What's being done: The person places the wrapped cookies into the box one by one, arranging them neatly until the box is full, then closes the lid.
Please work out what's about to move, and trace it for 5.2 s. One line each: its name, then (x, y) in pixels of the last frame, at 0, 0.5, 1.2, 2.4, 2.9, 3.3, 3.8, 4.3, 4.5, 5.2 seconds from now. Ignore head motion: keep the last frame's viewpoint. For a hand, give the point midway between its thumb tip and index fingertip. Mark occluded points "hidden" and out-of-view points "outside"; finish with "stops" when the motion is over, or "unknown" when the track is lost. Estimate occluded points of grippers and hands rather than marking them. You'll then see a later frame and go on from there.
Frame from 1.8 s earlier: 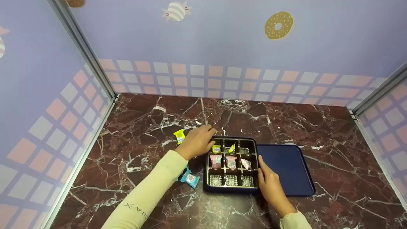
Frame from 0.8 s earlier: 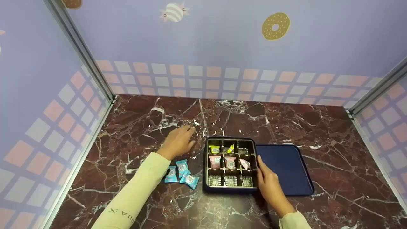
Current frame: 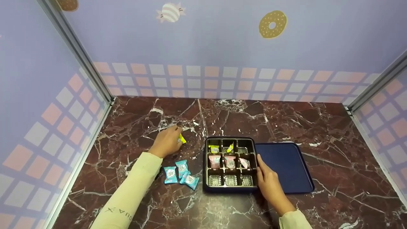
yellow wrapped cookie: (182, 139) (182, 139) (181, 139) (183, 138) (187, 138) (191, 137) (199, 137) (207, 138) (209, 139) (220, 140)
left hand: (178, 134) (178, 135) (179, 135) (181, 136) (184, 134) (188, 135) (196, 134) (203, 134) (206, 135) (216, 136)

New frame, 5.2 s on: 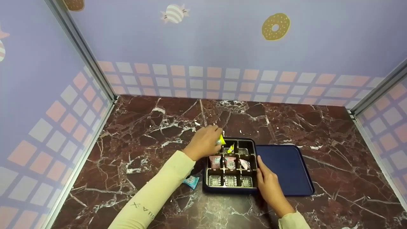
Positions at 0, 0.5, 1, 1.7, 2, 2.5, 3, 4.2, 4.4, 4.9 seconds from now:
yellow wrapped cookie: (221, 141) (227, 143) (232, 144) (237, 145) (241, 146) (243, 148) (246, 148) stops
left hand: (217, 137) (224, 139) (228, 140) (234, 142) (238, 142) (241, 143) (243, 145) stops

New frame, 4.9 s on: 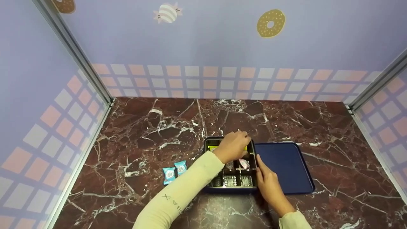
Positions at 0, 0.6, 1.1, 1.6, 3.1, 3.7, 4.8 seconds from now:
left hand: (245, 144) (239, 143) (234, 143) (225, 145) (198, 150) (189, 155) (183, 163)

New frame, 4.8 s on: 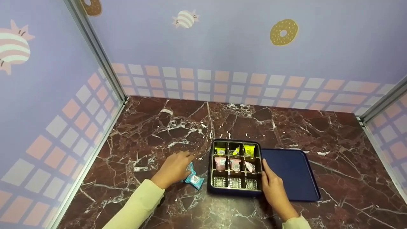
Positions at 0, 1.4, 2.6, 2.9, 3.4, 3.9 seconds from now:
light blue wrapped cookie: (190, 169) (190, 168) (195, 166) (196, 167) (203, 168) (208, 171)
left hand: (190, 162) (190, 164) (194, 162) (195, 163) (202, 165) (207, 167)

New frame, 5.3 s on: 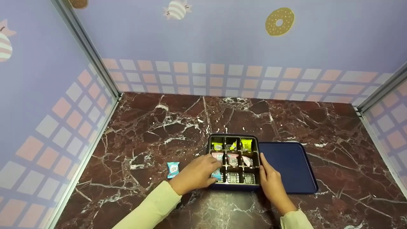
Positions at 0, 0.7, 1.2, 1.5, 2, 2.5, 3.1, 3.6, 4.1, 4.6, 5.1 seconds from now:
left hand: (217, 170) (218, 174) (219, 173) (219, 171) (216, 167) (213, 167) (204, 167) (194, 172) stops

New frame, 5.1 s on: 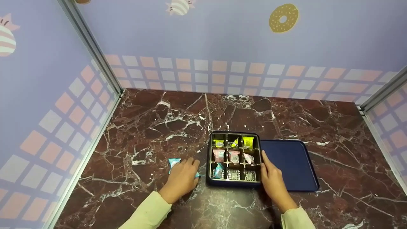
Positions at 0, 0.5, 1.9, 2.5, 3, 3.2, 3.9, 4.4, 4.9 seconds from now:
light blue wrapped cookie: (196, 174) (197, 169) (209, 165) (216, 167) (224, 168) (226, 170) (235, 172) (237, 174) (239, 174)
left hand: (195, 169) (195, 163) (206, 158) (213, 160) (222, 161) (225, 162) (235, 168) (239, 169) (240, 170)

